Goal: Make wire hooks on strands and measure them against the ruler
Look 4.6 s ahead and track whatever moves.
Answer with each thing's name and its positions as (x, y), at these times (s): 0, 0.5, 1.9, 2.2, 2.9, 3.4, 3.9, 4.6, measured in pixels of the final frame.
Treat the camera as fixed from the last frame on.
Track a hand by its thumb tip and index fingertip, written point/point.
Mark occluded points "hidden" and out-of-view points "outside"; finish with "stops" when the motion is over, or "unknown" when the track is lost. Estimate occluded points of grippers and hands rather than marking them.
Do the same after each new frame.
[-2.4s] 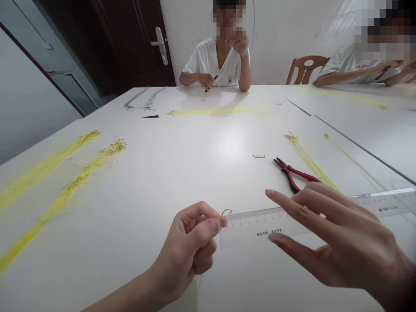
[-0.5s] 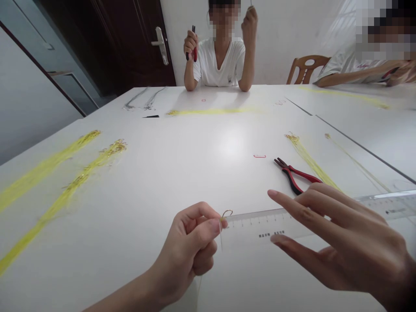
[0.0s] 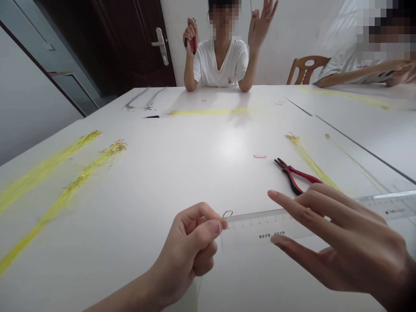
clear plastic ruler: (324, 219) (324, 219) (325, 220) (325, 220) (324, 220) (325, 220) (325, 220) (311, 224)
left hand: (221, 220)/(214, 236) (220, 221)/(215, 235) (221, 221)/(216, 236) (220, 221)/(214, 235) (221, 220)/(214, 235) (219, 221)/(213, 236) (219, 220)/(214, 235) (216, 218)/(205, 236)
right hand: (277, 231)/(271, 194) (277, 231)/(271, 193) (277, 231)/(271, 195) (277, 231)/(272, 195) (276, 231)/(271, 194) (277, 232)/(271, 194) (277, 231)/(271, 194) (249, 215)/(252, 192)

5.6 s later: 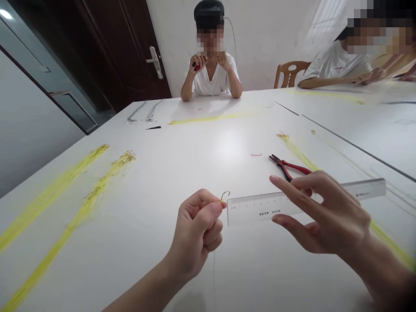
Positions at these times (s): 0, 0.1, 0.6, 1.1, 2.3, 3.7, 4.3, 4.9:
clear plastic ruler: (307, 200) (305, 203) (303, 203) (304, 203) (303, 205) (302, 206) (273, 216) (263, 220)
gold hook on yellow strand: (224, 197) (226, 198) (232, 201) (233, 201) (232, 201) (228, 200) (209, 180) (226, 196)
left hand: (221, 202)/(214, 218) (223, 203)/(215, 219) (228, 205)/(224, 217) (229, 204)/(226, 214) (229, 203)/(228, 212) (223, 201)/(221, 212) (208, 184)/(208, 193) (225, 199)/(226, 207)
right hand: (272, 212)/(275, 178) (273, 213)/(275, 178) (274, 216)/(270, 177) (273, 217)/(268, 179) (274, 218)/(270, 183) (273, 216)/(268, 182) (236, 210)/(234, 191) (228, 197)/(228, 200)

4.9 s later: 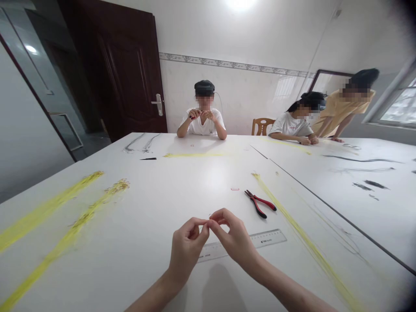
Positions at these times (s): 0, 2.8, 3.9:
right hand: (210, 221)/(210, 223) (196, 249)/(192, 243) (195, 241)/(191, 243)

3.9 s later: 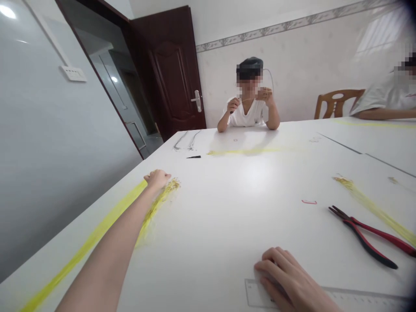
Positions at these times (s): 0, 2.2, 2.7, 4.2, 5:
gold hook on yellow strand: hidden (141, 152) (120, 105) (318, 266) (316, 267)
left hand: (169, 177)/(166, 175) (143, 147)/(141, 146) (103, 83)/(109, 84) (315, 271)/(322, 285) (310, 266)/(314, 284)
right hand: (265, 277)/(258, 276) (276, 286)/(264, 284) (278, 289)/(266, 285) (325, 256)/(325, 272) (324, 265)/(318, 269)

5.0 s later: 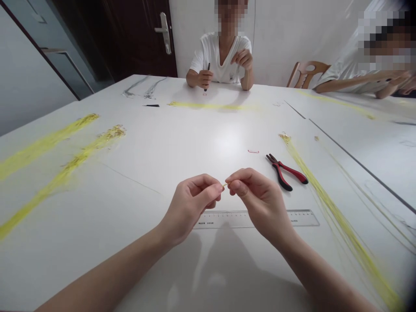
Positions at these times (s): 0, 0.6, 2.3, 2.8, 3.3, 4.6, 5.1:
gold hook on yellow strand: (225, 185) (227, 191) (268, 151) (258, 154) (246, 165) (230, 193) (227, 191)
left hand: (221, 185)/(219, 198) (223, 193)/(218, 204) unknown
right hand: (232, 182)/(227, 185) (230, 183)/(230, 197) (276, 145)/(264, 155) (263, 147)/(253, 148) (251, 157)/(242, 167) (236, 182)/(232, 195) (232, 190)/(226, 194)

